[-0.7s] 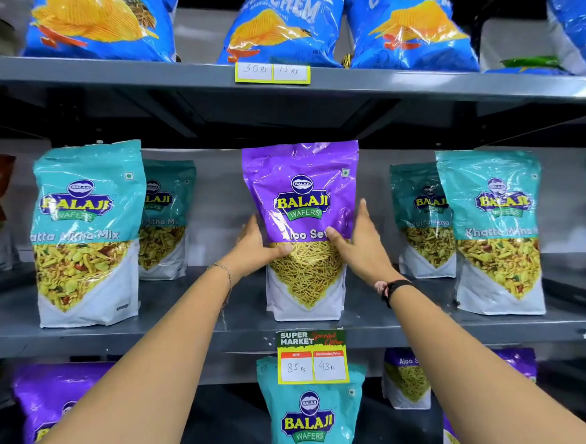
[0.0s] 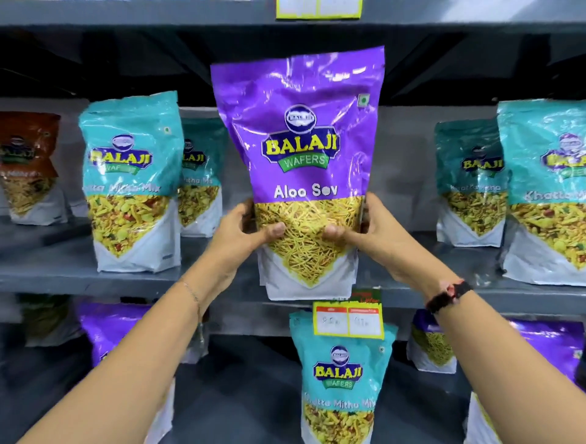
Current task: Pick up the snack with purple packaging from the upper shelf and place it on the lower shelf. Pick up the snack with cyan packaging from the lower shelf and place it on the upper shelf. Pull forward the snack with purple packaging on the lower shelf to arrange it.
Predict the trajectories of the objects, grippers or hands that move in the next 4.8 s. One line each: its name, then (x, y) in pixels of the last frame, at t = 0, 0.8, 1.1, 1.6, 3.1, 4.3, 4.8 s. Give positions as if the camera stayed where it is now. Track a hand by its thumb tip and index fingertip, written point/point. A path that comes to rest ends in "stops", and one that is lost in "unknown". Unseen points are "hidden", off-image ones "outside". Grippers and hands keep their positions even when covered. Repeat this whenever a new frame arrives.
purple Balaji Aloo Sev pouch: (304, 179) (207, 371) (226, 377) (237, 381) stops
cyan Balaji Khatta Mitha Mix pouch: (339, 386) (339, 386) (339, 386) (339, 386) (356, 290) (335, 188) (331, 243)
left hand: (295, 230)/(276, 204) (183, 443)/(177, 413) (210, 428)/(204, 397) (208, 421)/(185, 391) (330, 396)/(293, 329) (320, 210)/(304, 202) (240, 311)/(234, 292)
right hand: (323, 229)/(334, 195) outside/(232, 397) (230, 433)/(250, 397) (253, 439)/(269, 394) (377, 423)/(392, 358) (350, 231)/(362, 219) (275, 365)/(273, 335)

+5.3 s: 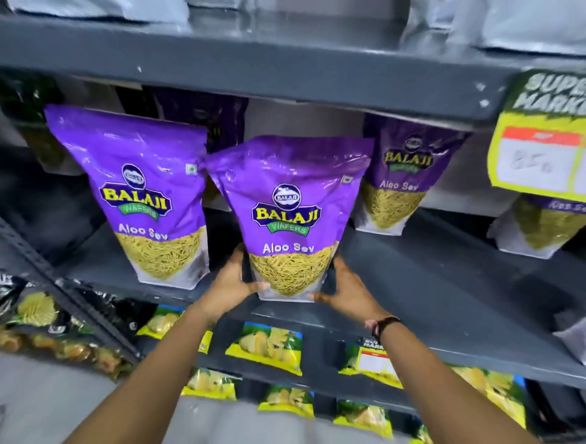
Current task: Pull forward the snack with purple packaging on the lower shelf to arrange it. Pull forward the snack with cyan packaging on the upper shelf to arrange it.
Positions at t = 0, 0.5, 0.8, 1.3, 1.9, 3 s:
purple Balaji Aloo Sev pouch: (287, 222) (328, 235) (385, 247) (402, 256) (507, 290) (507, 290)
cyan Balaji Khatta Mitha Mix pouch: (526, 20) (526, 20) (526, 20) (526, 20) (526, 20) outside
left hand: (276, 284)/(257, 245) (306, 293)/(297, 261) (359, 304)/(347, 270) (381, 314)/(369, 279) (378, 228)/(383, 197) (533, 8)/outside
right hand: (307, 293)/(318, 252) (342, 302)/(354, 268) (397, 317)/(409, 283) (416, 328)/(428, 297) outside outside

